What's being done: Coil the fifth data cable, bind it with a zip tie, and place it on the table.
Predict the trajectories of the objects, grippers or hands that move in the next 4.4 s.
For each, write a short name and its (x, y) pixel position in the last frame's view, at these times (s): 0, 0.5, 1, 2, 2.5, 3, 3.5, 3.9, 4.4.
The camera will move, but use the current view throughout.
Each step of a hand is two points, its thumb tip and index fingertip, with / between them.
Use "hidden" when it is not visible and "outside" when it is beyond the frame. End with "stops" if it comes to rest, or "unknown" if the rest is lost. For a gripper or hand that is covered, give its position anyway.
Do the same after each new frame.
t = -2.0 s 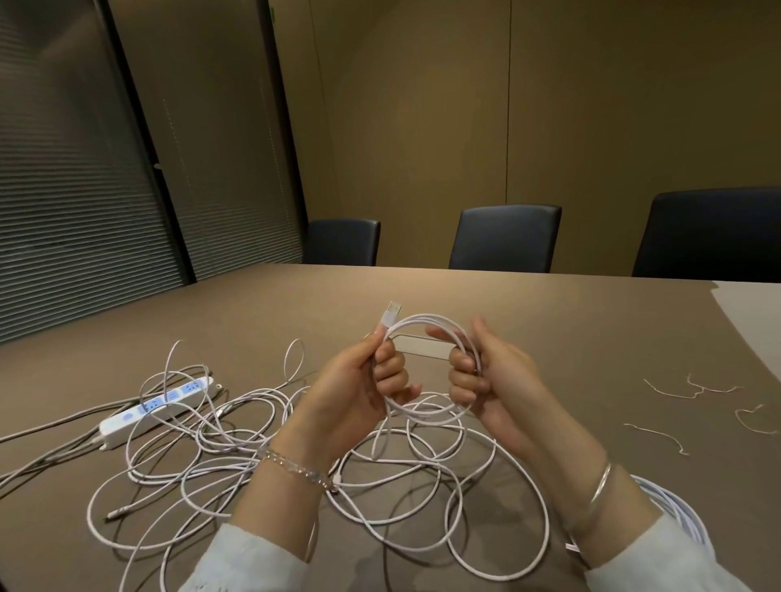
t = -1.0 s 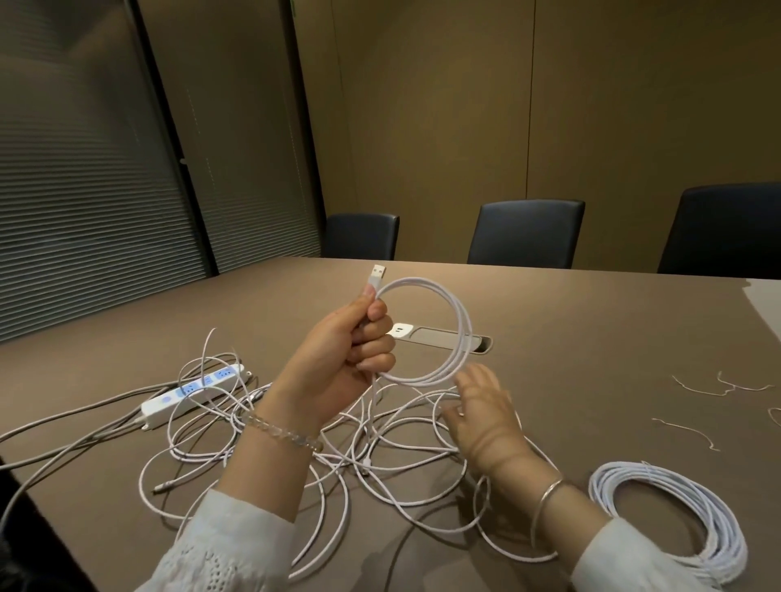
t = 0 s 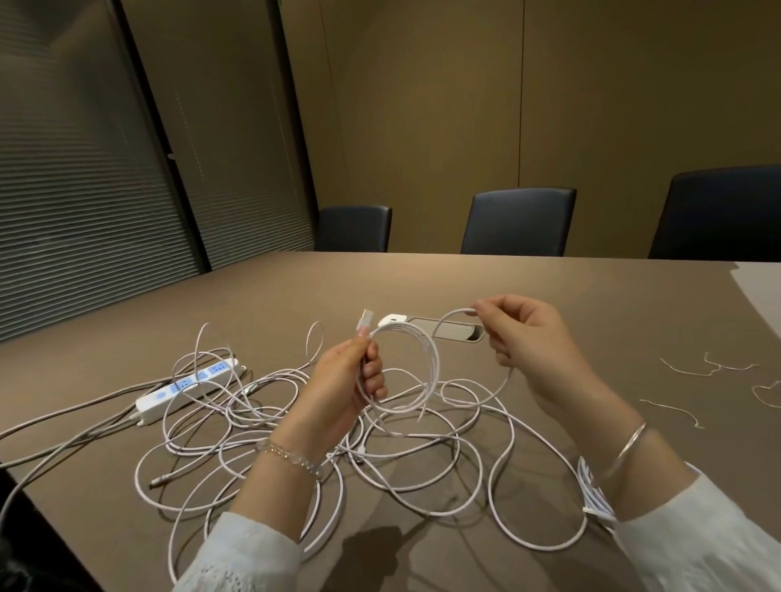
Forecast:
white USB data cable: (403, 409) (417, 404) (403, 401) (360, 367) (402, 395) (427, 410) (379, 383) (403, 380) (396, 377)
left hand: (371, 326)/(372, 354) (389, 312)/(394, 345) (367, 311)/(369, 342) (244, 339)/(269, 346) (357, 322)/(370, 346) (419, 327)/(441, 346) (353, 318)/(374, 333) (368, 305)/(389, 328) (364, 301)/(386, 323)
right hand: (475, 302)/(466, 314) (460, 313)/(448, 330) (490, 322)/(476, 334) (509, 351)/(524, 360) (442, 336)/(446, 337) (419, 358)/(437, 356) (375, 444)/(389, 404) (427, 332)/(441, 340) (433, 329)/(442, 325)

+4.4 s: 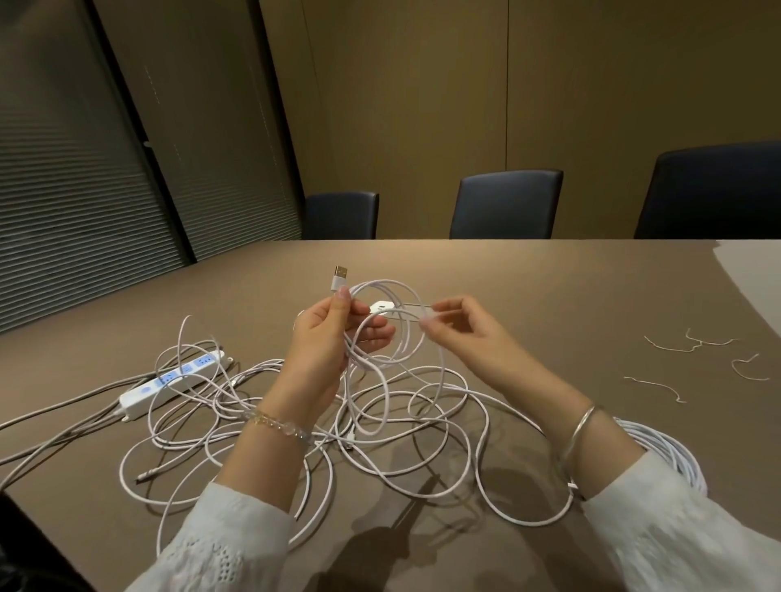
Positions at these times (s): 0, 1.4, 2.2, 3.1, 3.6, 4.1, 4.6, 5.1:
white USB data cable: (381, 363) (382, 366) (376, 421) (412, 310) (396, 371) (363, 353) (320, 380) (383, 386)
left hand: (346, 287)/(369, 308) (339, 305)/(356, 324) (337, 330)/(332, 354) (361, 295)/(367, 323) (353, 294)/(360, 312) (311, 273)/(315, 290) (262, 303)/(273, 321) (349, 311)/(371, 332)
right hand: (416, 313)/(426, 309) (482, 282)/(469, 298) (473, 314)/(481, 323) (358, 358)/(354, 339) (411, 328)/(397, 318) (381, 425)/(372, 399) (420, 338)/(447, 350) (358, 332)/(358, 324)

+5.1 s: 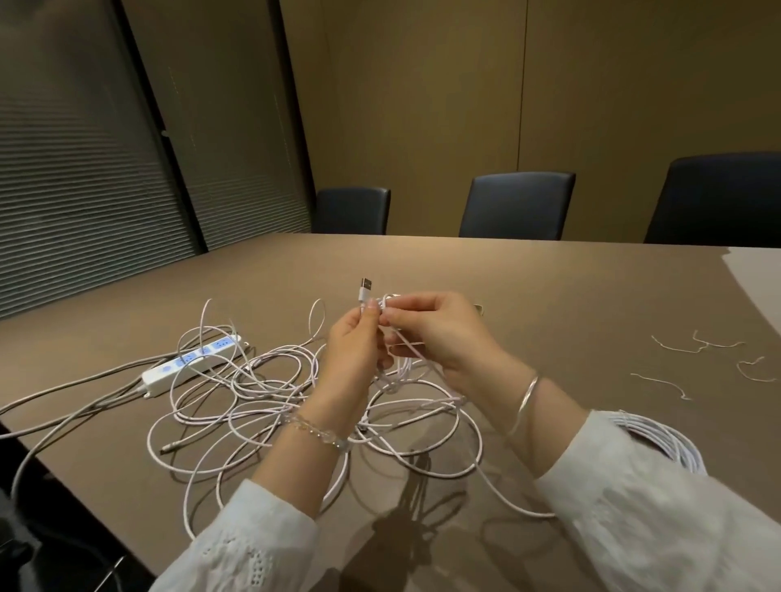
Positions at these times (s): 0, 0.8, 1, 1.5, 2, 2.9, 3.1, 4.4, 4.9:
white USB data cable: (403, 369) (361, 317) (352, 333) (341, 329) (343, 327) (413, 272) (398, 311) (381, 279) (397, 322)
left hand: (372, 297)/(392, 317) (309, 249)/(311, 266) (307, 252)/(308, 268) (295, 253)/(298, 270) (296, 246)/(302, 267) (385, 258)/(389, 288) (340, 239)/(348, 262) (349, 259)/(362, 289) (337, 248)/(344, 278)
right hand: (382, 316)/(381, 309) (433, 376)/(444, 393) (457, 370)/(475, 379) (463, 385)/(464, 385) (431, 398)/(434, 405) (369, 324)/(379, 308) (363, 393)/(361, 375) (373, 316)/(368, 307) (350, 400)/(348, 391)

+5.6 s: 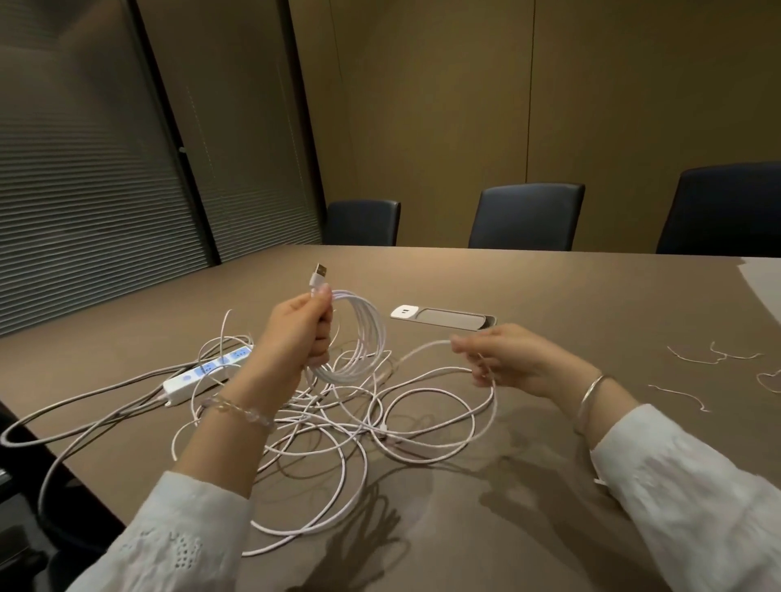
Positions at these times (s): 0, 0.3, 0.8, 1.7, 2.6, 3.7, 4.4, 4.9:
white USB data cable: (364, 360) (388, 364) (427, 318) (339, 352) (424, 308) (389, 373) (385, 368) (333, 341)
left hand: (329, 286)/(326, 316) (366, 301)/(369, 332) (356, 282)/(366, 305) (287, 269)/(292, 295) (378, 290)/(379, 316) (355, 313)/(360, 325) (363, 300)/(373, 324) (277, 273)/(276, 301)
right hand: (447, 346)/(455, 354) (406, 322)/(401, 311) (371, 383)/(384, 364) (472, 324)/(498, 337) (370, 365)/(387, 359) (454, 326)/(468, 336) (422, 322)/(417, 338) (450, 293)/(438, 297)

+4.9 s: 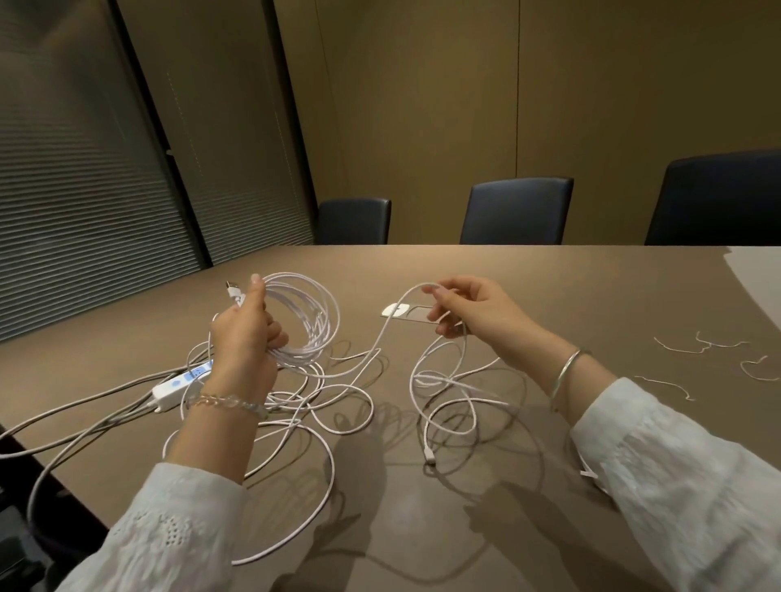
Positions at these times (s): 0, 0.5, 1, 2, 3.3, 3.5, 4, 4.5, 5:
white USB data cable: (317, 342) (259, 333) (330, 361) (341, 336) (299, 326) (280, 325) (331, 336) (395, 307) (336, 312)
left hand: (259, 275)/(259, 303) (190, 269)/(191, 296) (289, 308)/(284, 321) (284, 290)/(282, 300) (230, 256)/(227, 281) (205, 261)/(203, 285) (285, 265)/(295, 302) (365, 292)/(356, 320) (272, 253)/(264, 273)
right hand: (434, 290)/(422, 295) (471, 283)/(480, 317) (428, 251)/(407, 257) (371, 326)/(360, 350) (439, 340)/(442, 365) (443, 343)/(470, 363) (388, 300)/(379, 297) (351, 343)/(349, 330) (412, 386)/(417, 402)

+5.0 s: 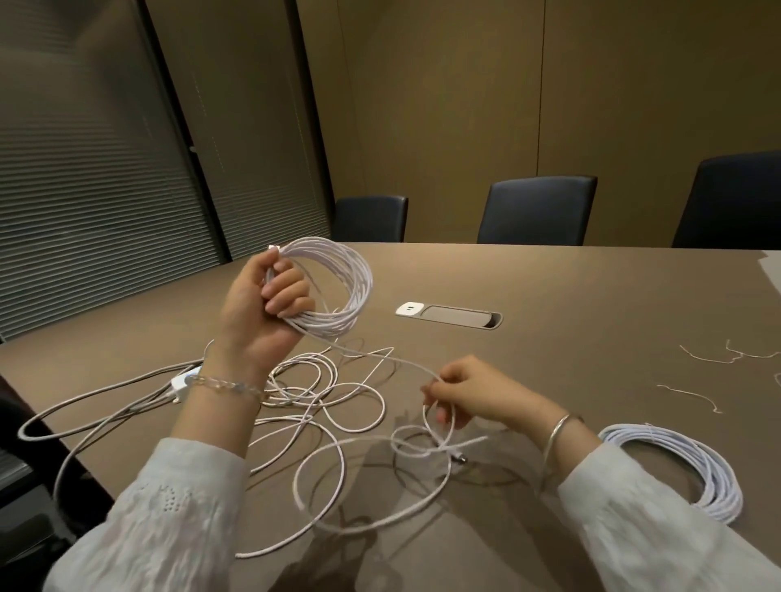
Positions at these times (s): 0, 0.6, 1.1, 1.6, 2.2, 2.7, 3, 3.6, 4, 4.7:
white USB data cable: (348, 311) (370, 341) (420, 309) (387, 304) (399, 377) (421, 372) (421, 380) (390, 311) (396, 381) (430, 392)
left hand: (285, 251)/(277, 271) (353, 283)/(345, 304) (417, 296)/(417, 325) (328, 252)/(324, 268) (410, 329)/(398, 351) (418, 307)/(442, 341) (426, 331)/(438, 333) (330, 268)/(325, 277) (376, 320)/(370, 337) (411, 302)/(454, 341)
right hand: (422, 388)/(427, 404) (453, 310)/(448, 313) (395, 329)/(396, 325) (400, 397)/(407, 410) (444, 344)/(438, 342) (424, 354)/(434, 325) (418, 357)/(436, 336) (449, 399)/(462, 409) (476, 361)/(492, 366) (418, 331)/(431, 323)

